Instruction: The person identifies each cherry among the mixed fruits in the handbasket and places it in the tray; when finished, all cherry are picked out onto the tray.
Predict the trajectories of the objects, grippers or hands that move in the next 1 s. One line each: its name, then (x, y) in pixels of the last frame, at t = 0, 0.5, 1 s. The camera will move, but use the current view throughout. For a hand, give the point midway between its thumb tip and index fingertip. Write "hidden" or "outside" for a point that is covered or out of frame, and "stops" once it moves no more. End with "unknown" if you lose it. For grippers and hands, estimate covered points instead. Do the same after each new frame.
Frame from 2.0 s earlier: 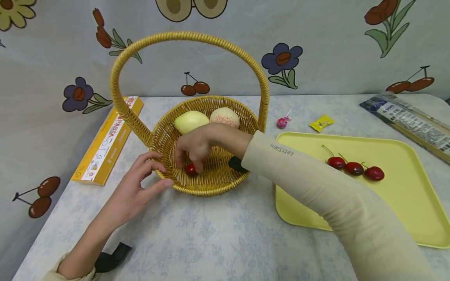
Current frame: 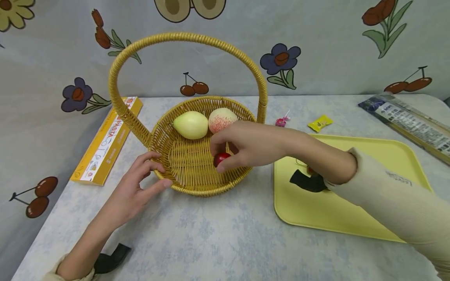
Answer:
dark red cherry: (222, 161) (278, 159) (333, 170)
right hand: (220, 168) (275, 165) (332, 173)

